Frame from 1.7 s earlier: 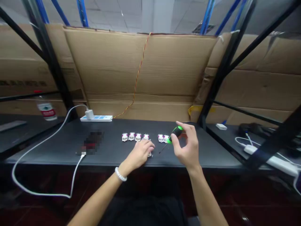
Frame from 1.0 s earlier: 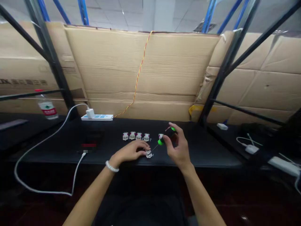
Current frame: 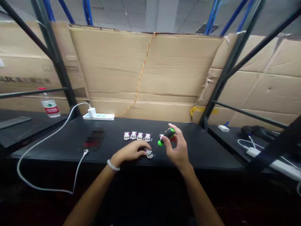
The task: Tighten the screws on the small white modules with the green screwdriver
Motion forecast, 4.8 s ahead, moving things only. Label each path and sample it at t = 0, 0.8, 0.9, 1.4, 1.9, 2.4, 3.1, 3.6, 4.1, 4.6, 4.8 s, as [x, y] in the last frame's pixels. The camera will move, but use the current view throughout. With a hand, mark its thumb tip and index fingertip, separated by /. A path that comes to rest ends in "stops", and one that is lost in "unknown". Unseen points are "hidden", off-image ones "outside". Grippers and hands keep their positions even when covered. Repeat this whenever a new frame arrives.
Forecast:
green and black screwdriver: [165, 138] [164, 139] [162, 139] [155, 135] [161, 136] [158, 134] [160, 135] [161, 137] [160, 135] stops
right hand: [163, 137]/[167, 125] [162, 139]/[165, 127] [163, 140]/[163, 128] [154, 132]/[152, 120] [158, 131]/[162, 120] [161, 130]/[158, 122] [163, 130]/[162, 122] [162, 131]/[164, 125] [164, 132]/[162, 122] [161, 132]/[162, 123] [164, 132]/[161, 120]

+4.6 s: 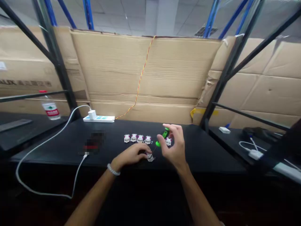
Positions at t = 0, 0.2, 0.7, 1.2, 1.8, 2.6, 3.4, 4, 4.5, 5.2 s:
right hand: [162, 134]/[162, 125] [164, 135]/[162, 123] [162, 136]/[161, 123] [160, 133]/[162, 124] [167, 137]/[168, 121] [162, 140]/[169, 127] [165, 139]/[169, 127] [168, 140]/[171, 124] [168, 140]/[171, 125] [168, 137]/[168, 129]

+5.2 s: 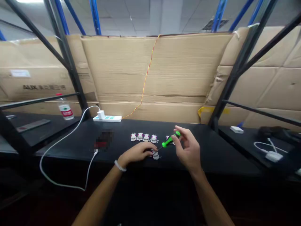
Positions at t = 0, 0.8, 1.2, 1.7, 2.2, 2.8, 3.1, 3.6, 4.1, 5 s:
green and black screwdriver: [169, 141] [181, 137] [197, 133] [197, 133] [197, 133] [198, 133] [198, 133] stops
small white and pink module: [156, 156] [155, 155] hidden hidden hidden hidden hidden hidden hidden [159, 138]
small white and pink module: [168, 138] [168, 138] [168, 138] [168, 138] [168, 138] [168, 138] [168, 138] [168, 138] [168, 138] [167, 150]
left hand: [153, 153]/[157, 152] [157, 151]/[158, 153] [163, 152]/[164, 154] [161, 149]/[161, 152] [156, 156]/[163, 153] [160, 159]/[164, 161] [162, 160]/[163, 162] [166, 153]/[166, 155] [163, 146]/[163, 146] [166, 154]/[171, 147]
right hand: [174, 136]/[174, 128] [187, 131]/[191, 123] [205, 128]/[213, 122] [204, 128]/[210, 122] [205, 128]/[210, 123] [204, 128]/[210, 124] [204, 128]/[210, 123] [206, 128]/[212, 123] [207, 128]/[214, 123] [208, 126]/[210, 120]

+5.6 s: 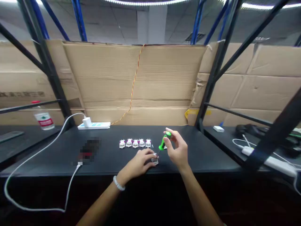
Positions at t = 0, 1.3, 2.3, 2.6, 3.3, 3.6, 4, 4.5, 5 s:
green and black screwdriver: [164, 143] [167, 141] [166, 142] [167, 143] [167, 142] [169, 144] [171, 145] [167, 141] [167, 141]
right hand: [163, 138]/[164, 130] [163, 140]/[167, 128] [168, 138]/[167, 127] [166, 139]/[167, 128] [166, 139]/[168, 128] [170, 139]/[170, 131] [166, 137]/[172, 127] [166, 137]/[170, 129] [170, 137]/[169, 127]

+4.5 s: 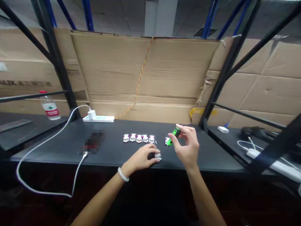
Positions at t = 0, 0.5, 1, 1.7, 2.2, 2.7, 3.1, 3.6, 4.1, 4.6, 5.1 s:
right hand: [172, 134]/[176, 126] [175, 134]/[175, 124] [177, 135]/[176, 125] [174, 135]/[174, 124] [178, 135]/[175, 123] [177, 135]/[175, 123] [175, 136]/[174, 123] [176, 136]/[176, 123] [176, 135]/[176, 123] [174, 135]/[176, 123] [172, 135]/[177, 123]

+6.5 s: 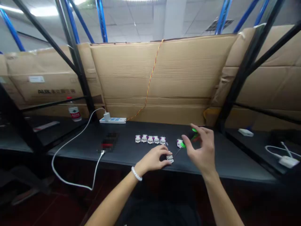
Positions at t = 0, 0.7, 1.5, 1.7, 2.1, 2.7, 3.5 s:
green and black screwdriver: [188, 139] [188, 140] [187, 140] [186, 139] [187, 139] [193, 137] [194, 136]
left hand: [173, 164]/[174, 156] [173, 164]/[174, 156] [172, 164]/[174, 156] [172, 164]/[174, 156] [172, 163]/[174, 156] [169, 161]/[174, 156] [168, 156]/[168, 160]
right hand: [185, 136]/[190, 125] [186, 136]/[190, 123] [186, 136]/[190, 124] [190, 136]/[191, 123] [185, 135]/[189, 125] [193, 134]/[197, 122] [195, 134]/[199, 122]

